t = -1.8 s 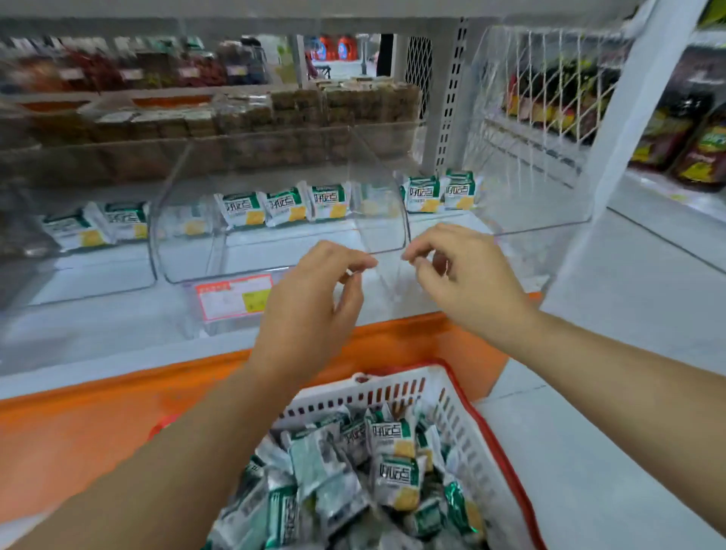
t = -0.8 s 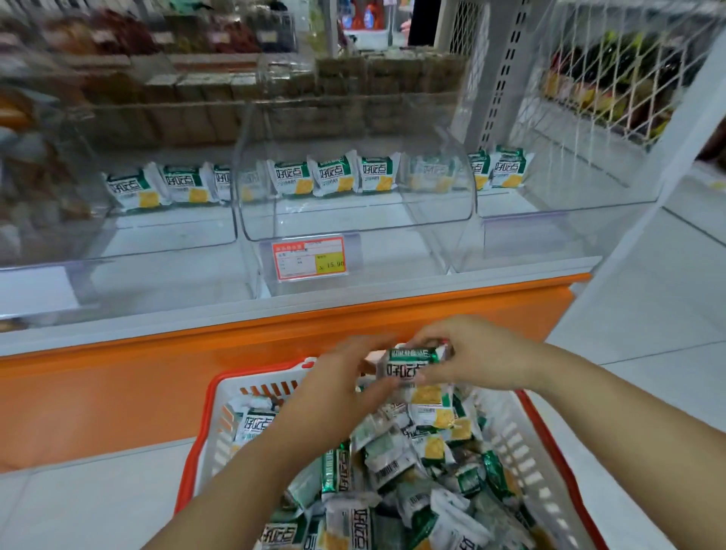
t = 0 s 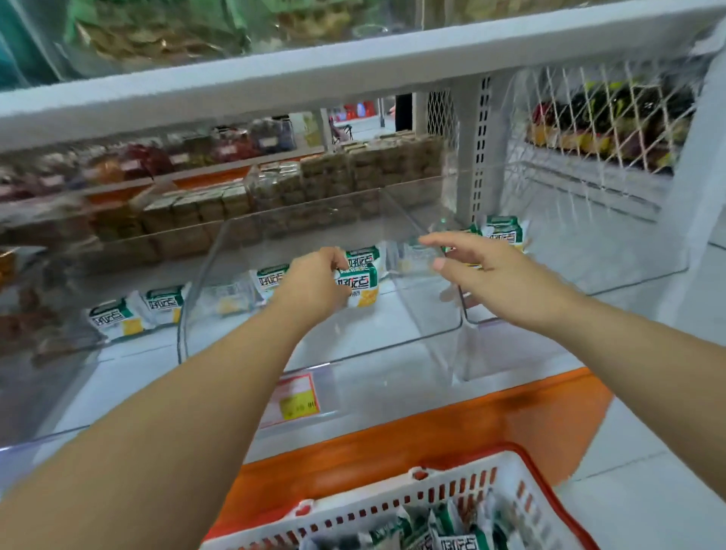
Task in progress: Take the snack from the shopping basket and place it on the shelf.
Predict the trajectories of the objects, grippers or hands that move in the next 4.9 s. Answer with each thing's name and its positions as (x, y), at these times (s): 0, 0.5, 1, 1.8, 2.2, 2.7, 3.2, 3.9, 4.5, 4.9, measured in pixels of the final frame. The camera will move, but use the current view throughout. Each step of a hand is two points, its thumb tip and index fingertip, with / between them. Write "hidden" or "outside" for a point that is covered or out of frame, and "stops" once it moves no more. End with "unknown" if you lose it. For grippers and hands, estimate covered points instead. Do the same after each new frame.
green and white snack packet: (357, 286) (376, 272) (373, 270) stops
green and white snack packet: hidden hidden hidden hidden hidden outside (367, 486) (328, 274) (327, 280) (331, 280)
left hand: (344, 288)/(345, 269) (364, 270)/(360, 258) (342, 267)/(359, 267) (357, 260)/(368, 242) (371, 477)/(388, 463) outside (358, 515)/(353, 442) (323, 276)/(318, 264) (317, 286)/(313, 273) (334, 268)/(327, 246)
right hand: (430, 255)/(411, 235) (429, 260)/(411, 233) (430, 259)/(410, 236) (441, 260)/(430, 239) (439, 532)/(429, 520) outside/(417, 536) (404, 500)/(394, 457) (454, 304)/(435, 286) (456, 299)/(437, 288) (460, 302)/(439, 289)

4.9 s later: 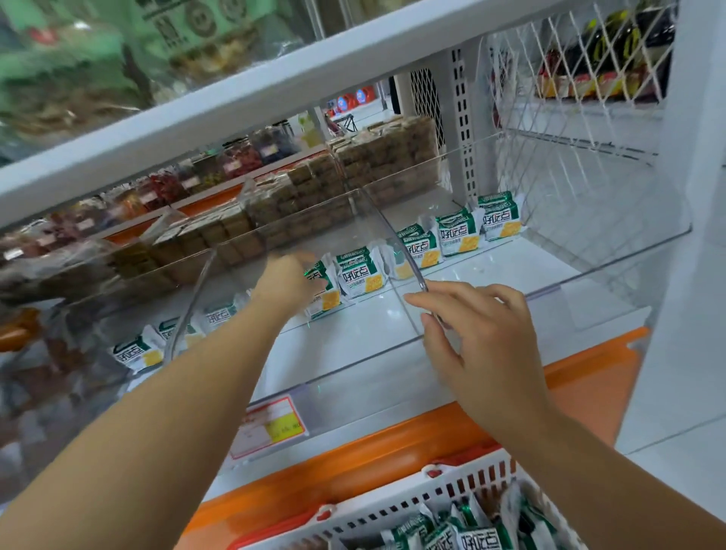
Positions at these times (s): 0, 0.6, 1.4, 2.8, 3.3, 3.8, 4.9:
green and white snack packet: hidden outside outside (271, 311) (266, 307) (243, 328) (243, 328)
left hand: (321, 279)/(313, 256) (311, 547)/(327, 534) outside (178, 342)/(176, 301) (178, 341)/(175, 299) (83, 459)/(108, 417) outside
right hand: (427, 307)/(409, 294) outside/(421, 533) (277, 525)/(272, 518) (278, 306)/(271, 293) (291, 309)/(279, 322) (193, 425)/(178, 427) outside

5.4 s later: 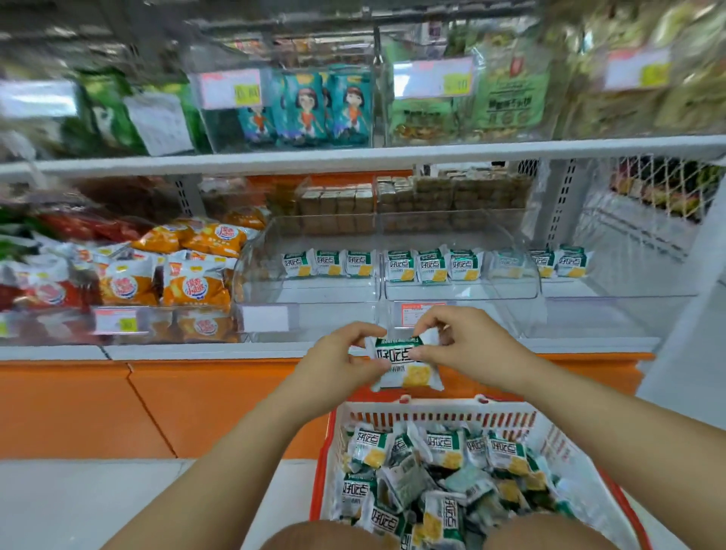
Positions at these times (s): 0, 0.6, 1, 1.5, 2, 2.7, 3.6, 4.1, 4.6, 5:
green and white snack packet: (405, 362) (298, 280) (294, 268) stops
green and white snack packet: hidden hidden hidden hidden (325, 413) (364, 440) (309, 265) (323, 267) stops
left hand: (391, 358)/(389, 331) (268, 289)/(267, 264) (254, 300)/(251, 309) (252, 299)/(252, 308) (262, 323)/(269, 318) (340, 400)/(342, 388) (286, 298)/(290, 303) (282, 303)/(288, 300) (282, 304)/(289, 302) (288, 324)/(297, 313)
right hand: (406, 350)/(414, 336) (299, 280)/(297, 265) (301, 267)/(297, 259) (300, 268)/(298, 257) (289, 280)/(283, 276) (370, 443)/(372, 416) (321, 266)/(317, 253) (335, 266)/(332, 256) (335, 270)/(332, 251) (306, 288)/(301, 287)

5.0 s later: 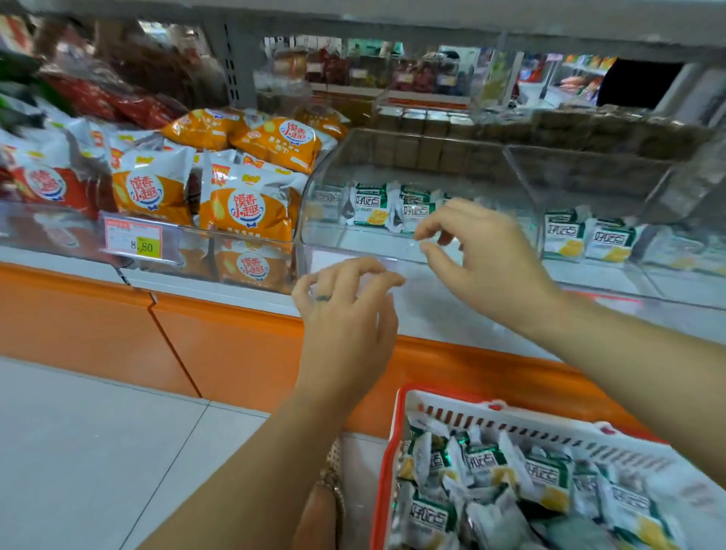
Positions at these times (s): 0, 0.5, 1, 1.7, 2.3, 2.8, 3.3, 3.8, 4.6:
green and white snack packet: hidden (498, 516) (522, 469) (550, 317) (475, 221) (459, 219) stops
left hand: (385, 293)/(398, 277) (430, 484)/(425, 460) (521, 471)/(508, 460) (578, 362)/(545, 321) (473, 215)/(479, 196) (454, 213)/(457, 199) (443, 224)/(449, 199) (443, 210)/(447, 194) (463, 364)/(483, 370)
right hand: (422, 241)/(414, 237) (512, 530)/(476, 480) (547, 481)/(527, 466) (582, 341)/(604, 314) (556, 192)/(551, 156) (533, 223)/(520, 168) (529, 227)/(521, 168) (529, 227)/(522, 168) (567, 410)/(550, 402)

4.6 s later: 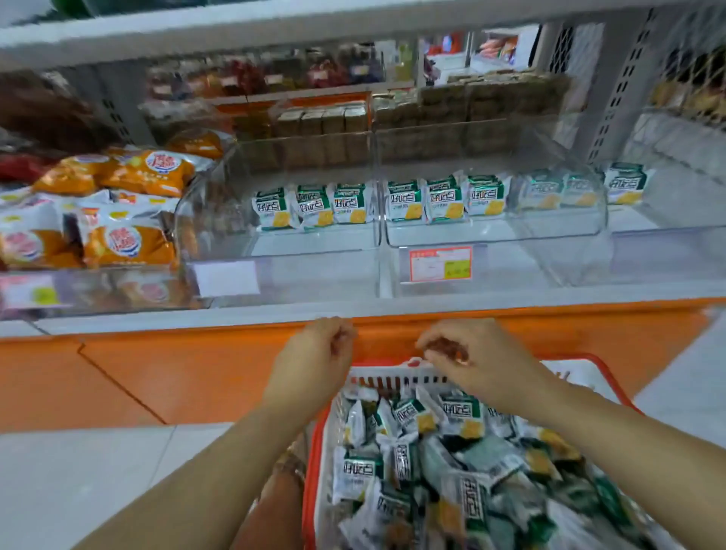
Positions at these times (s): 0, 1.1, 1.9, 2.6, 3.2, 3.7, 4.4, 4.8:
green and white snack packet: hidden (379, 324) (269, 224) (265, 232) (266, 221) stops
green and white snack packet: hidden hidden hidden hidden hidden (393, 433) (346, 356) (264, 269)
left hand: (345, 335)/(360, 336) (365, 322)/(371, 308) (209, 284)/(181, 253) (208, 286)/(180, 250) (218, 313)/(211, 298) (319, 435)/(330, 413) (348, 370)/(351, 343) (268, 276)/(262, 256)
right hand: (425, 352)/(412, 349) (383, 341)/(392, 314) (272, 223)/(273, 208) (286, 247)/(276, 242) (258, 211)/(244, 209) (393, 449)/(384, 416) (340, 358)/(326, 338) (276, 262)/(275, 247)

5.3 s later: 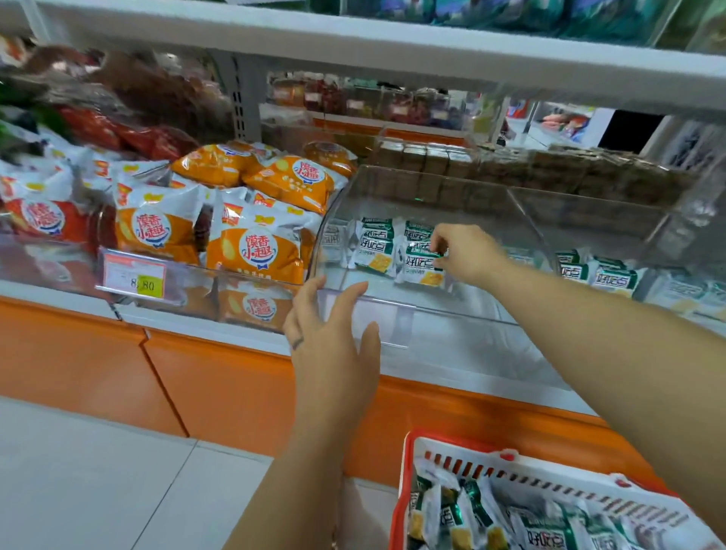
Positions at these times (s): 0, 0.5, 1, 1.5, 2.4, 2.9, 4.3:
green and white snack packet: hidden hidden hidden hidden (484, 499) (509, 282) (469, 264)
left hand: (370, 318)/(366, 279) (374, 318)/(371, 280) (369, 323)/(368, 281) (421, 494)/(420, 468) (473, 493)/(469, 469) (510, 274)/(508, 250) (513, 268)/(539, 265)
right hand: (436, 262)/(433, 252) (433, 247)/(429, 238) (440, 269)/(409, 263) (512, 441)/(496, 434) (490, 508)/(479, 473) (585, 279)/(562, 236) (573, 284)/(549, 237)

